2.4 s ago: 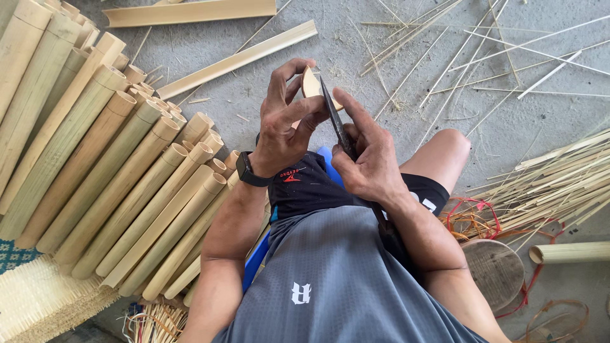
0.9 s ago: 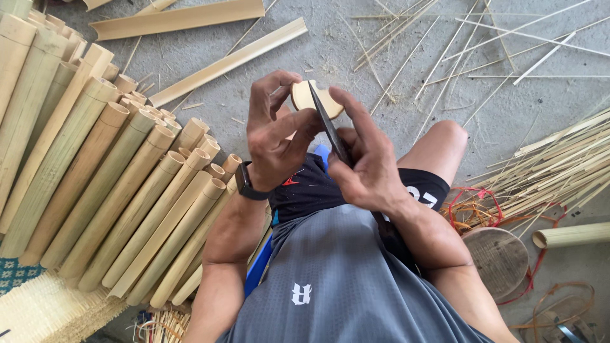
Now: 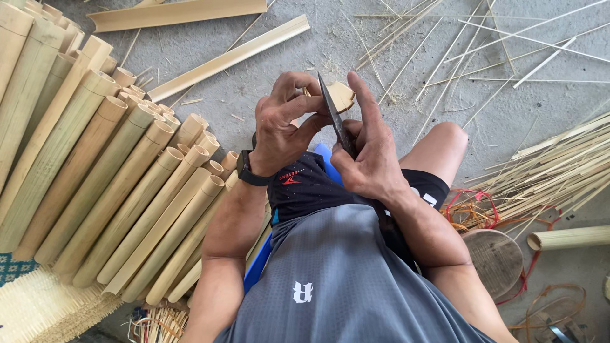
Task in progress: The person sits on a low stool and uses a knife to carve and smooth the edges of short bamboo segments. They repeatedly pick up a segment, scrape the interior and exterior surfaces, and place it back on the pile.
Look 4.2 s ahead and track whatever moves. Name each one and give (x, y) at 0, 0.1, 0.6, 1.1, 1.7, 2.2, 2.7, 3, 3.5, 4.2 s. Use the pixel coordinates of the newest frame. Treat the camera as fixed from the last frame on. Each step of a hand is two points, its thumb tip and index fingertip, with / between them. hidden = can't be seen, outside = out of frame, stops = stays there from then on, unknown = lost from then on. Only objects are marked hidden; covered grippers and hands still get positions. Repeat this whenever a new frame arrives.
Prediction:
long dark knife: (341, 133) (342, 135) (343, 123) (345, 137) (349, 127) (342, 114) (344, 132) (349, 140) (351, 126) (350, 130)
curved half bamboo segment: (335, 97) (336, 98) (333, 99) (341, 97) (342, 92) (348, 85) (347, 95) (348, 100) (346, 93) (354, 88)
left hand: (335, 120)/(334, 103) (335, 120)/(335, 102) (335, 123)/(329, 111) (335, 121)/(333, 109) (338, 118)/(335, 109) (331, 107)/(326, 100) (332, 113)/(332, 106) (339, 122)/(340, 116) (335, 111)/(331, 104) (343, 110)/(342, 99)
right hand: (345, 150)/(361, 76) (345, 150)/(360, 75) (338, 133)/(349, 74) (350, 153)/(369, 79) (347, 147)/(363, 69) (336, 117)/(343, 75) (348, 149)/(373, 72) (349, 155)/(375, 75) (349, 138)/(363, 79) (352, 146)/(379, 68)

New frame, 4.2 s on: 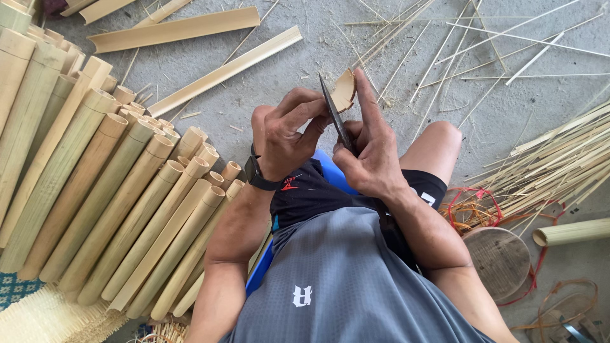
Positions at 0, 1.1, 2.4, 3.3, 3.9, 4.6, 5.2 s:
long dark knife: (342, 133) (340, 137) (340, 139) (340, 126) (355, 124) (351, 128) (342, 108)
curved half bamboo segment: (343, 92) (339, 93) (337, 92) (335, 77) (341, 70) (339, 77) (334, 60)
left hand: (334, 114)/(331, 104) (333, 120)/(329, 114) (331, 119)/(326, 113) (325, 106)/(324, 101) (330, 102)/(324, 95) (337, 108)/(333, 101) (330, 105)/(322, 89)
right hand: (346, 149)/(367, 71) (345, 154)/(365, 78) (344, 153)/(364, 77) (346, 140)/(362, 61) (350, 143)/(362, 64) (351, 147)/(363, 62) (339, 117)/(343, 67)

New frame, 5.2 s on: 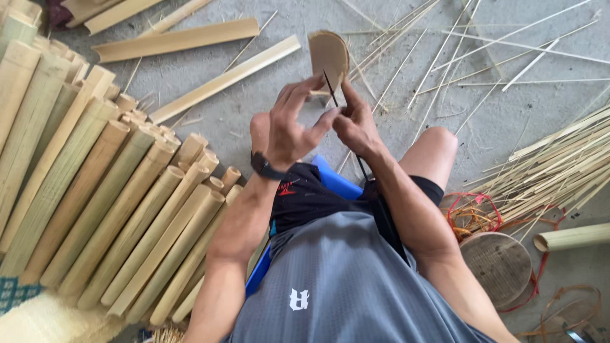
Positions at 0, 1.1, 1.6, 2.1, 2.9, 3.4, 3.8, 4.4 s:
long dark knife: (337, 107) (394, 165) (383, 174) (388, 174) (400, 176) (391, 179) (387, 168) (367, 117)
curved half bamboo segment: (329, 59) (172, 42) hidden hidden hidden hidden hidden hidden
hollow bamboo tube: (154, 232) (154, 232) (154, 232) (154, 232) (15, 194) (58, 143) (187, 99) (321, 53)
left hand: (324, 103)/(317, 86) (24, 35)/(34, 44) (314, 47)/(325, 40) (254, 172)/(237, 156) (201, 158)/(196, 155) (117, 111)/(96, 96) unknown
right hand: (335, 116)/(339, 67) (379, 136)/(391, 112) (361, 152)/(364, 134) (360, 154)/(361, 152) (373, 159)/(372, 156) (366, 156)/(363, 153) (371, 148)/(364, 130) (352, 127)/(366, 49)

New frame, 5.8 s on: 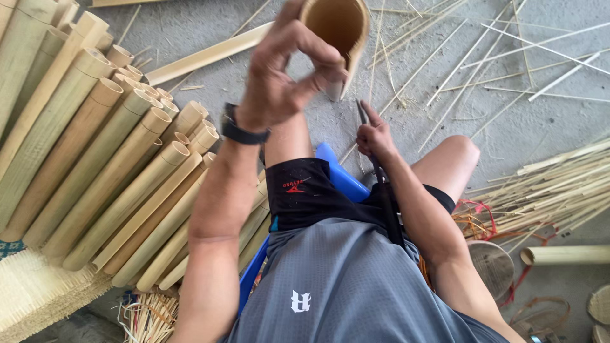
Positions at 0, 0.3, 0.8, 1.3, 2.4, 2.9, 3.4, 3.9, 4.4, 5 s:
long dark knife: (374, 157) (415, 156) (366, 147) (370, 168) (362, 150) (364, 149) (363, 147) (364, 171) (364, 150) (362, 164)
hollow bamboo tube: (335, 30) (348, 62) (363, 95) (358, 110) (351, 96) (351, 95) (351, 99) (346, 114) (346, 94) (350, 107)
left hand: (340, 73)/(329, 60) (351, 91)/(340, 77) (361, 126)/(358, 109) (358, 135)/(353, 123) (353, 129)/(347, 118) (350, 126)/(346, 117) (346, 127)/(343, 116) (345, 136)/(341, 127) (343, 126)/(338, 114) (353, 142)/(342, 129)
right hand: (358, 130)/(358, 97) (400, 164)/(408, 86) (367, 162)/(409, 83) (366, 178)/(401, 96) (363, 171)/(395, 87) (361, 161)/(387, 83) (364, 165)/(392, 89) (358, 182)/(390, 97) (361, 169)/(383, 91) (358, 173)/(389, 95)

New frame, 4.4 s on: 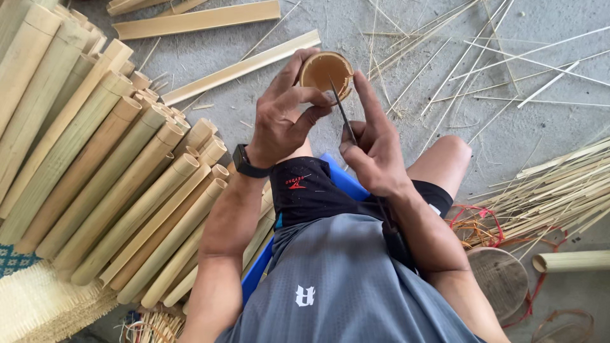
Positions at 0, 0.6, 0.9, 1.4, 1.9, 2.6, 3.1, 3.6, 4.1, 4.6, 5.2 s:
long dark knife: (351, 135) (349, 147) (342, 126) (343, 138) (343, 131) (344, 137) (348, 136) (343, 113) (347, 130) stops
hollow bamboo tube: (326, 78) (329, 88) (324, 78) (328, 84) (326, 87) (328, 85) (328, 84) (334, 62) (336, 76) stops
left hand: (329, 112)/(323, 100) (337, 122)/(325, 110) (330, 109)/(322, 100) (331, 117)/(327, 103) (334, 114)/(326, 103) (334, 116)/(326, 105) (337, 112)/(331, 102) (335, 100)/(330, 92) (338, 108)/(334, 94) stops
right hand: (350, 153)/(363, 81) (346, 155)/(368, 83) (340, 133)/(350, 79) (344, 149)/(365, 73) (338, 139)/(346, 84) (345, 149)/(366, 76) (342, 147)/(358, 75) (337, 118)/(343, 75) (350, 141)/(374, 68) (348, 144)/(365, 79) (347, 141)/(374, 63)

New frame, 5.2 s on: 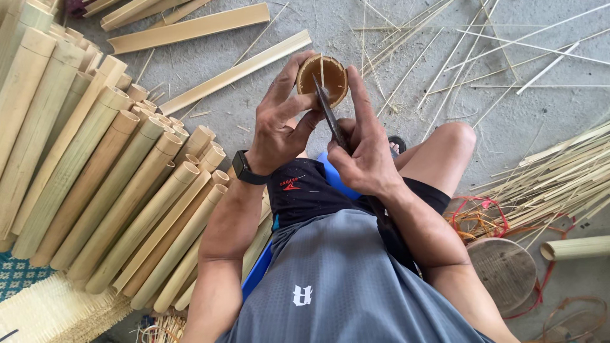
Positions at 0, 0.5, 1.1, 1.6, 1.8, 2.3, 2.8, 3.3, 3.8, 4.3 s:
long dark knife: (337, 135) (343, 153) (339, 135) (335, 140) (340, 137) (371, 152) (334, 57) (371, 123) (402, 152) (371, 150)
hollow bamboo tube: (322, 82) (320, 96) (322, 88) (318, 92) (317, 86) (291, 91) (293, 154) (233, 111) (325, 133) (291, 126)
split bamboo section: hidden hidden hidden hidden hidden (370, 81) outside hidden hidden hidden
left hand: (328, 113)/(323, 100) (327, 121)/(319, 111) (327, 117)/(322, 104) (327, 122)/(320, 108) (327, 122)/(316, 110) (322, 128)/(304, 121) (318, 183)/(306, 174) (252, 126)/(239, 124) (373, 191)/(366, 186) (306, 152)/(289, 151)
right hand: (339, 146)/(361, 68) (341, 163)/(356, 76) (342, 149)/(359, 75) (335, 152)/(354, 73) (339, 152)/(350, 81) (349, 115)/(350, 106) outside (347, 83)/(338, 79) (393, 122)/(372, 113) (341, 110)/(329, 117)

